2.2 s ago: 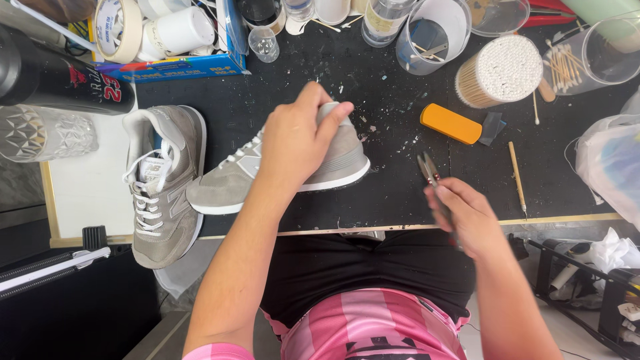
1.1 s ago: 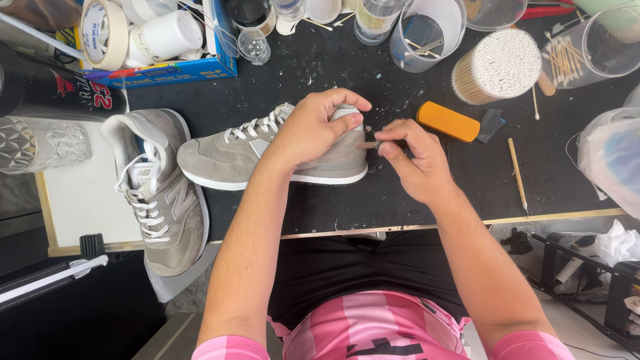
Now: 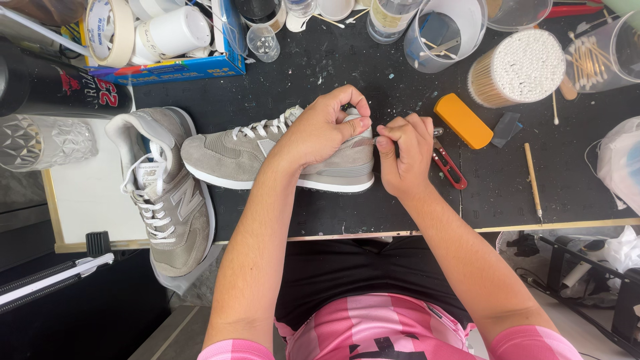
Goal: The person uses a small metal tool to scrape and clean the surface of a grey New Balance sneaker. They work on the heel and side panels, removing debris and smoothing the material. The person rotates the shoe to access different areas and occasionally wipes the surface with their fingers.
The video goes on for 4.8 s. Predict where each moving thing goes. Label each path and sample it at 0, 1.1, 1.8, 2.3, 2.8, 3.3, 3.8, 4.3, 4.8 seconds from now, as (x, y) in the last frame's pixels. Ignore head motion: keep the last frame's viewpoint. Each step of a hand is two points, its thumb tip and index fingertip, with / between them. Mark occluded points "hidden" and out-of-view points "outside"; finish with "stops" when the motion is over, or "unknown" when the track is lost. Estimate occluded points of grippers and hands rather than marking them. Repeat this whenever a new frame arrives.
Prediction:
right hand: (376, 136)/(383, 134) (374, 140)/(380, 138) (372, 142)/(379, 142) (373, 141)/(379, 140) (370, 148)/(378, 145) (372, 142)/(379, 140) (370, 143)/(379, 142) (364, 147)/(376, 145) (364, 147)/(376, 143)

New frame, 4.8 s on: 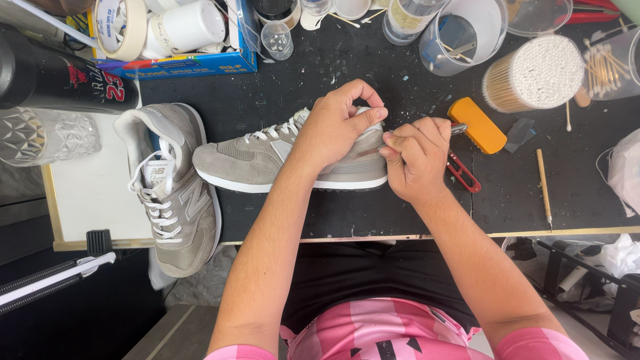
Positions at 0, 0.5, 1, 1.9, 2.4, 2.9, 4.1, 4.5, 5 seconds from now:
grey New Balance sneaker: (282, 159) (283, 159) (284, 166) (285, 172) (286, 175) (286, 175) (287, 171) stops
left hand: (385, 113)/(376, 110) (385, 113)/(377, 110) (383, 125)/(379, 106) (377, 135)/(377, 117) (378, 136)/(378, 120) (379, 137)/(379, 123) (380, 134)/(380, 121) (382, 129)/(382, 113) (381, 129)/(382, 114)
right hand: (377, 146)/(389, 142) (376, 150)/(387, 146) (392, 139)/(398, 135) (385, 150)/(391, 145) (386, 157)/(391, 151) (386, 155)/(392, 151) (387, 154)/(392, 151) (387, 149)/(393, 146) (389, 147)/(395, 144)

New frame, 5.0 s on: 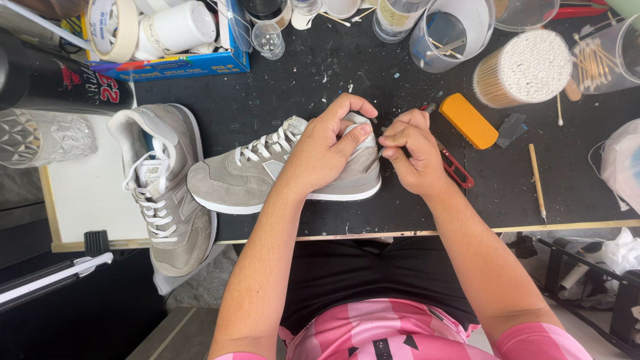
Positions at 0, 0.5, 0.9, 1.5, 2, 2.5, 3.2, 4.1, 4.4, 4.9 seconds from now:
slim metal utility knife: (397, 138) (399, 138) (397, 143) (398, 138) (397, 139) (395, 142) (396, 150) (398, 149) (413, 149) (394, 188)
right hand: (380, 148)/(386, 145) (379, 146)/(385, 143) (377, 153)/(384, 149) (380, 142)/(387, 139) (378, 144)/(385, 140) (380, 145)/(386, 141) (372, 160)/(381, 155) (372, 159)/(381, 153) (395, 151)/(399, 138) (376, 182)/(376, 169)

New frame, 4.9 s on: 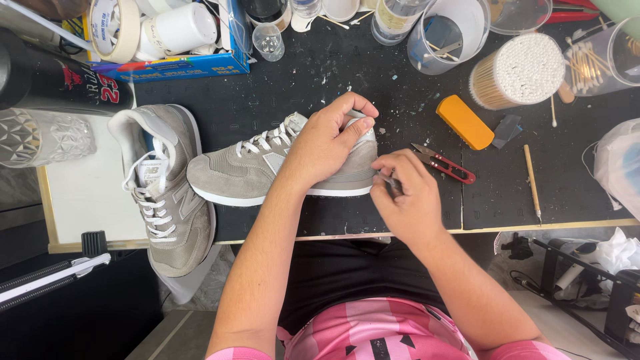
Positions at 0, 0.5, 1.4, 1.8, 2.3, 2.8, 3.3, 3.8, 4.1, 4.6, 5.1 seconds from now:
grey New Balance sneaker: (278, 166) (278, 167) (293, 192) (289, 198) (301, 160) (313, 143) (343, 129) (345, 119) stops
slim metal utility knife: (394, 185) (384, 192) (409, 180) (408, 179) (435, 189) (441, 186) (444, 186) (388, 214) (384, 212) stops
left hand: (372, 121)/(371, 115) (371, 121)/(372, 115) (374, 172)/(374, 149) (385, 174)/(341, 152) (353, 235)/(350, 229) (345, 233)/(336, 211) (360, 203)/(353, 184) (360, 178)/(350, 173) (364, 180)/(357, 169) (366, 182)/(362, 169) (368, 181)/(363, 168)
right hand: (377, 180)/(376, 166) (365, 189)/(364, 176) (399, 182)/(390, 160) (408, 172)/(396, 165) (438, 175)/(419, 169) (442, 175)/(427, 161) (445, 177)/(431, 174) (371, 217)/(374, 208) (369, 215)/(371, 206) stops

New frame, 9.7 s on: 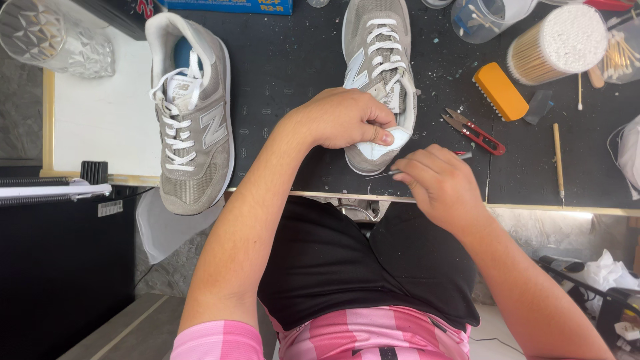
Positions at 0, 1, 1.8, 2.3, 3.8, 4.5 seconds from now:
grey New Balance sneaker: (380, 78) (384, 82) (393, 83) (393, 84) stops
slim metal utility knife: (416, 167) (395, 148) (402, 162) (406, 163) (403, 175) (410, 174)
left hand: (391, 144)/(390, 138) (374, 140)/(383, 128) (396, 144)/(402, 134) (402, 144)/(406, 135) (406, 149)/(409, 140) (408, 150)/(410, 142)
right hand: (399, 178)/(399, 169) (384, 158)/(394, 145) (389, 169)/(399, 162) (392, 170)/(403, 163) (388, 177)/(399, 171) (395, 175)/(406, 169)

